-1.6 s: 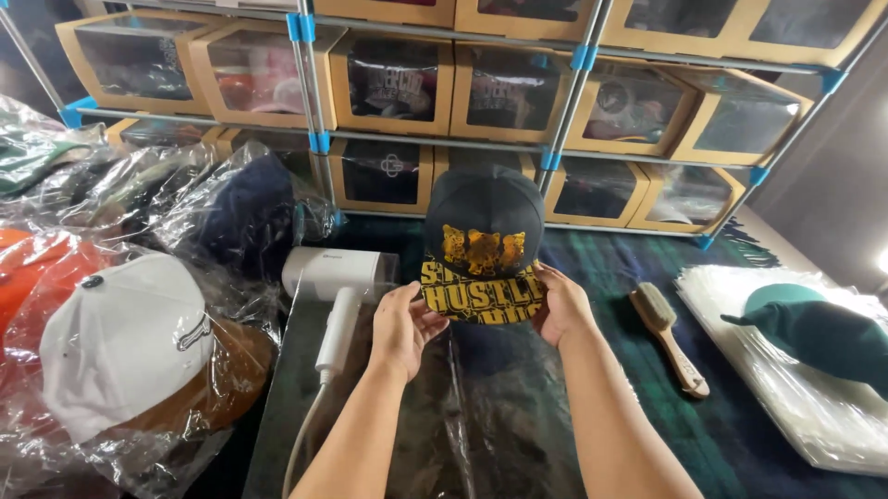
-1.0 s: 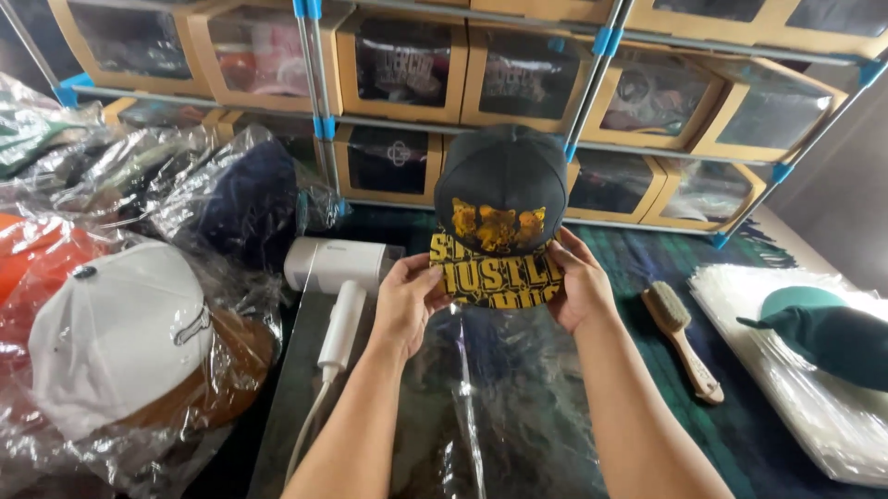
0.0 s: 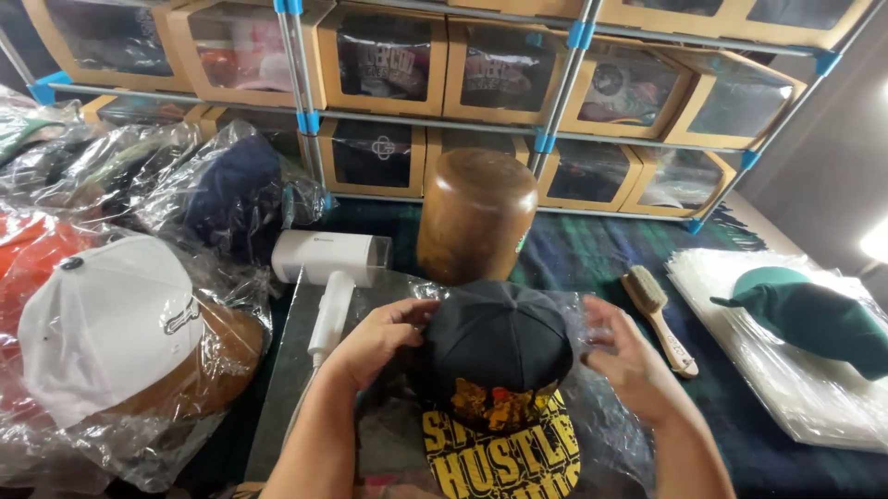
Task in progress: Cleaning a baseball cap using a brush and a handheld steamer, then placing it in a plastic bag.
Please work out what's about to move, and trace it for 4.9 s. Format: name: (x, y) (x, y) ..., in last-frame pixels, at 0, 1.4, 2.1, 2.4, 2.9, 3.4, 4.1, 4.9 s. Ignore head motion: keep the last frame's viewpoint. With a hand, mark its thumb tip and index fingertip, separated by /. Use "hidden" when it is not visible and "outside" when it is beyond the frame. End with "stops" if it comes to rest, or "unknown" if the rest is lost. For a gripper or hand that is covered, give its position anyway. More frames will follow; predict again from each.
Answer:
black baseball cap with yellow lettering: (498, 381) (489, 395) (479, 393) (566, 333) (740, 401) (746, 395) (667, 419) (608, 411)
clear plastic bag: (409, 402) (409, 402) (409, 402) (409, 402) (509, 363) (529, 373) (542, 387) (509, 390)
left hand: (416, 342)/(442, 304) (424, 316)/(437, 293) (429, 299)/(432, 291) (457, 314)/(451, 303) (586, 387)/(593, 393) (577, 376)/(613, 374) (615, 353)/(625, 358) (397, 359)/(362, 316)
right hand: (582, 357)/(577, 304) (563, 321)/(551, 313) (497, 356)/(482, 356) (630, 316)/(617, 314) (766, 362)/(738, 347) (778, 368)/(747, 351) (693, 378)/(677, 359) (667, 379)/(648, 372)

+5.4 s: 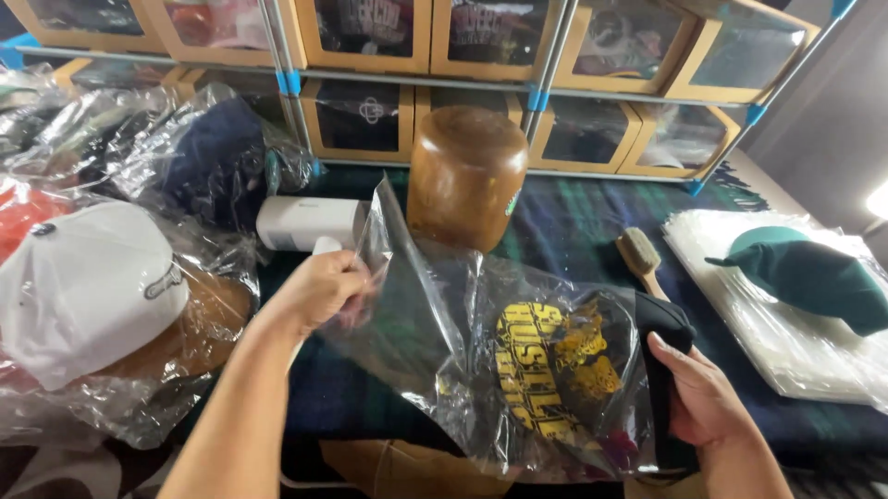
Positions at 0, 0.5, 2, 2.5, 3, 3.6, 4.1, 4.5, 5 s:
black baseball cap with yellow lettering: (594, 374) (599, 355) (487, 334) (454, 362) (428, 350) (428, 350) (428, 350) (428, 350) hidden
clear plastic bag: (472, 340) (417, 360) (500, 335) (497, 353) (505, 351) (528, 364) (556, 364) (610, 332) (607, 342)
left hand: (352, 294)/(351, 296) (633, 417)/(603, 327) unknown
right hand: (648, 337)/(633, 330) (624, 346)/(618, 334) (534, 323)/(525, 370) (499, 344)/(471, 375) (524, 336)/(489, 342) (797, 401)/(739, 403) outside/(711, 491) (752, 458)/(760, 453) (754, 473)/(784, 455)

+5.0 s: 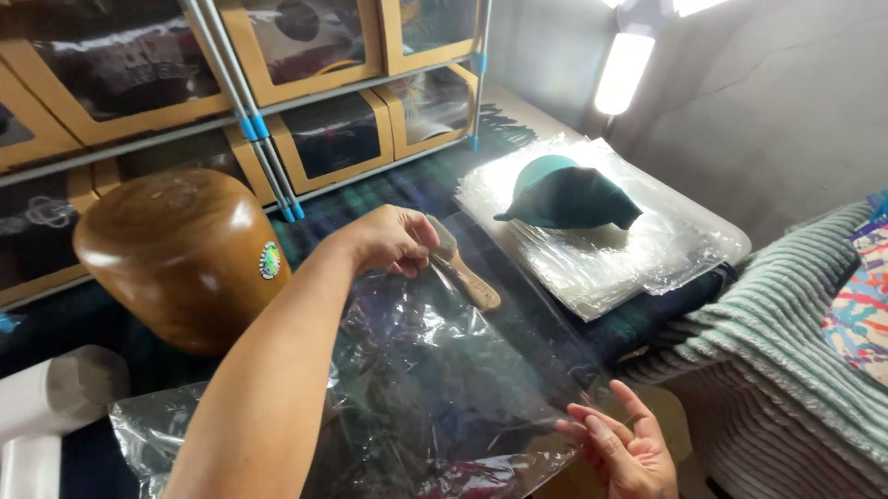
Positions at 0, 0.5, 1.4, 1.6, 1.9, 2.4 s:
left hand: (426, 254)/(436, 248) (441, 223)/(453, 225) (457, 230)/(451, 220) (460, 232)/(455, 219) (457, 231)/(452, 217) (418, 222)/(413, 210)
right hand: (595, 421)/(613, 384) (610, 422)/(613, 400) (635, 420)/(644, 379) (544, 292)/(550, 262) (461, 270)/(467, 282) (571, 378)/(567, 390)

